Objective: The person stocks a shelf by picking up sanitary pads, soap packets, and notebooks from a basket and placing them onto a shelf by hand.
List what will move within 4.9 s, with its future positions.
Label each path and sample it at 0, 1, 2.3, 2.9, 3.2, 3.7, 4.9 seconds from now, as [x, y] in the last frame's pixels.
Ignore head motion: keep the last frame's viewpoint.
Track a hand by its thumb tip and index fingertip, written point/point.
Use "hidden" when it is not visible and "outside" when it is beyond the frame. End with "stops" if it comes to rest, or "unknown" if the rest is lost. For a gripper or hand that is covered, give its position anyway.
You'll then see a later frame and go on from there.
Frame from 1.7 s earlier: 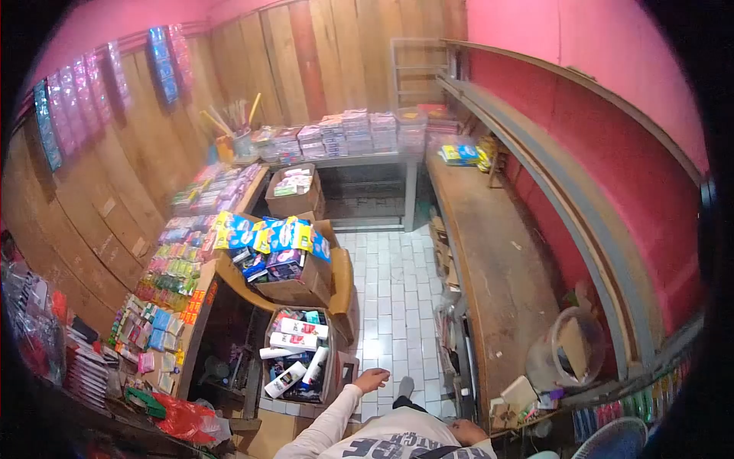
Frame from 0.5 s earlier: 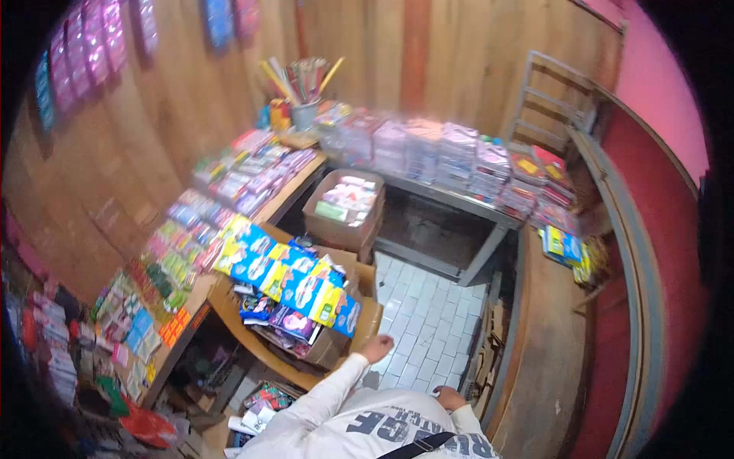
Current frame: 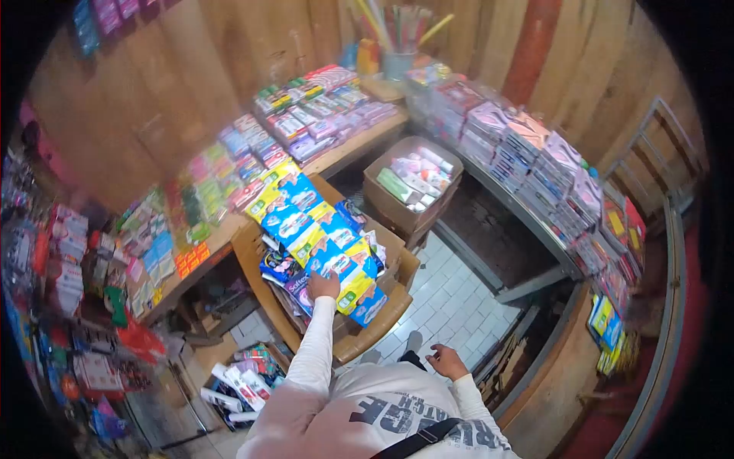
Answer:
blue and yellow diaper sachet strip: [318, 255] [348, 240] [483, 255] [506, 286] [496, 296] [537, 315] [615, 319]
left hand: [333, 273]/[312, 274] [336, 243]/[328, 227] [452, 249]/[459, 244] [459, 272]/[471, 275] [495, 297]/[493, 295] [518, 302]/[517, 305] [612, 314]/[603, 309]
right hand: [427, 358]/[434, 348] [444, 288]/[444, 277] [515, 254]/[509, 249] [525, 286]/[517, 279] [509, 287]/[507, 286] [540, 326]/[533, 322] [618, 326]/[610, 332]

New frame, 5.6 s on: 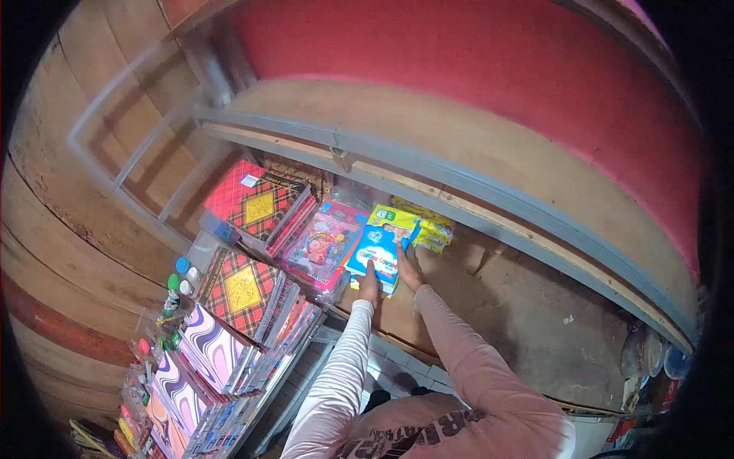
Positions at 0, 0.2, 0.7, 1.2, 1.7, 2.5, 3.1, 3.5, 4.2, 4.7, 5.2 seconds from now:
blue and yellow diaper sachet strip: [383, 246] [384, 249] [382, 245] [383, 266] stops
left hand: [370, 260]/[364, 269] [367, 267]/[370, 272] [369, 264]/[370, 265] [360, 296]/[359, 294] [344, 415]/[352, 407] outside outside outside unknown
right hand: [400, 241]/[410, 242] [407, 248]/[420, 251] [398, 249]/[406, 251] [404, 266]/[406, 263] [366, 338]/[373, 313] outside outside outside outside unknown

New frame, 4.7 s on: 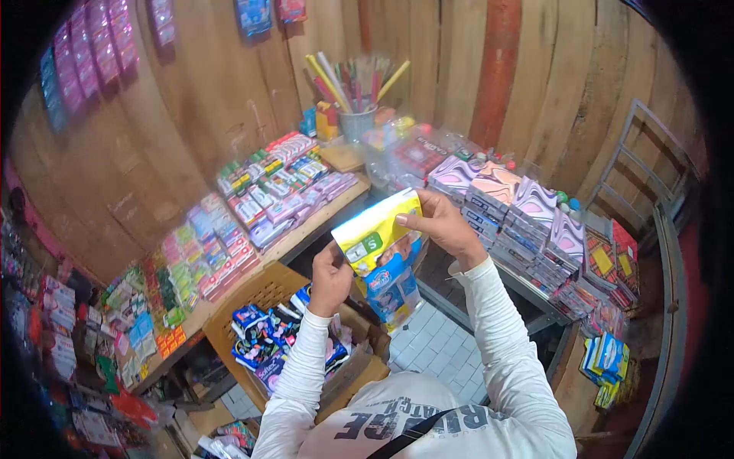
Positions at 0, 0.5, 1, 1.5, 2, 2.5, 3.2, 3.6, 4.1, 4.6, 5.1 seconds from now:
blue and yellow diaper sachet strip: [384, 255] [423, 231] [430, 234] [414, 284] [454, 318] [527, 357] [624, 358] stops
left hand: [355, 254]/[359, 238] [371, 228]/[394, 205] [406, 274]/[413, 269] [368, 259]/[402, 258] [432, 311]/[442, 309] [502, 352]/[504, 350] [610, 351]/[608, 346] [617, 347]/[614, 341] [614, 337]/[603, 333] [618, 332]/[611, 348] [623, 328]/[610, 346]
right hand: [400, 218]/[391, 206] [433, 218]/[431, 205] [448, 209]/[452, 198] [438, 311]/[432, 289] [490, 324]/[492, 316] [531, 361]/[527, 356] [627, 369]/[626, 371] [626, 364]/[624, 370] [621, 374]/[616, 384] [614, 378]/[608, 372] [612, 380]/[607, 376]

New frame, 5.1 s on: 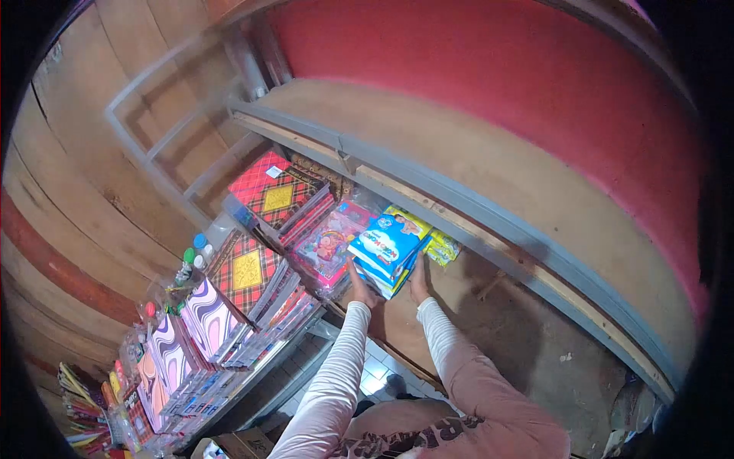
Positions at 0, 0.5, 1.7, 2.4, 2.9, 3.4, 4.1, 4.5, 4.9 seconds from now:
purple Softex pad pack: outside outside outside outside outside outside [320, 420] [344, 352] [364, 313]
left hand: [345, 257]/[370, 259] [343, 280]/[358, 285] outside outside outside outside [322, 438]/[320, 423] [343, 380]/[333, 365] [344, 317]/[322, 282]
right hand: [422, 252]/[414, 248] [421, 277]/[427, 273] outside outside outside outside [346, 440]/[344, 414] [376, 361]/[376, 333] [382, 340]/[380, 302]

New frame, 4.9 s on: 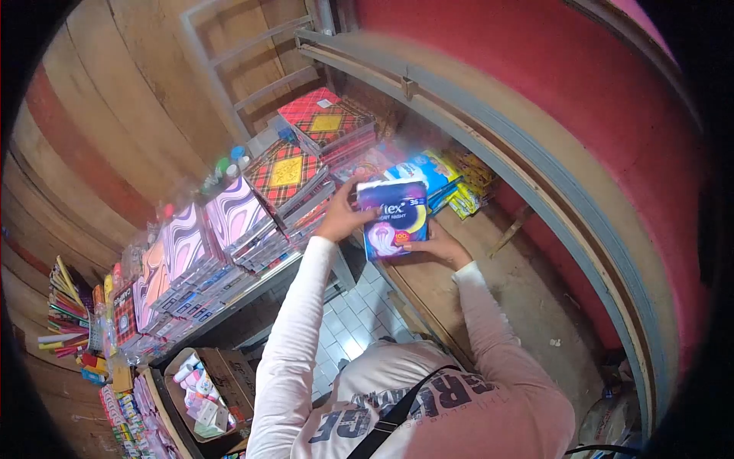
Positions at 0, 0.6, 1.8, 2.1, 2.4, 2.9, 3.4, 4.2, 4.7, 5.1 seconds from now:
black and blue night pad pack: outside outside outside outside outside outside outside [277, 458] [411, 295] [451, 233]
left hand: [378, 212]/[364, 180] [390, 242]/[368, 215] [386, 247]/[369, 224] [379, 261]/[358, 243] [353, 340]/[341, 334] [319, 419]/[309, 415] outside outside [376, 308]/[359, 290] [448, 265]/[430, 247]
right hand: [405, 246]/[407, 216] [383, 243]/[401, 230] [391, 255]/[395, 239] [395, 262]/[400, 244] [398, 272]/[404, 251] [315, 385]/[303, 374] outside [315, 440]/[314, 423] [432, 297]/[422, 291] [465, 235]/[460, 234]

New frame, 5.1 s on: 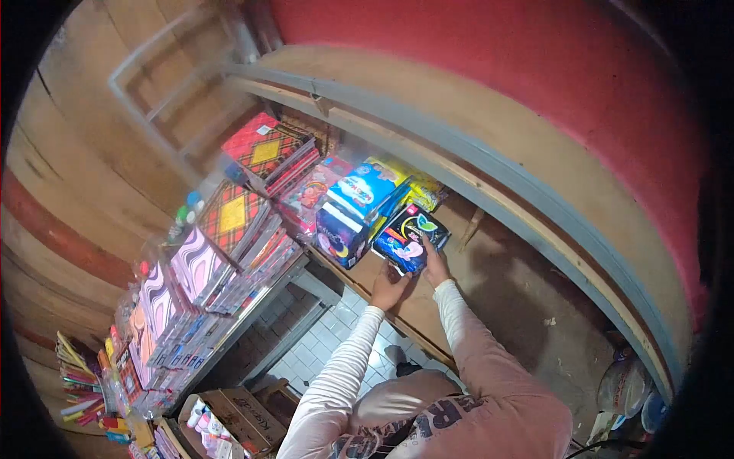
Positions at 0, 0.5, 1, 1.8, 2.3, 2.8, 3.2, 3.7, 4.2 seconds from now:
left hand: [411, 274]/[390, 258] [413, 269]/[389, 243] [407, 258]/[383, 237] [323, 383]/[315, 373] outside outside outside outside outside
right hand: [425, 237]/[421, 237] [416, 234]/[439, 233] [425, 231]/[435, 227] [345, 332]/[353, 309] outside outside outside outside outside

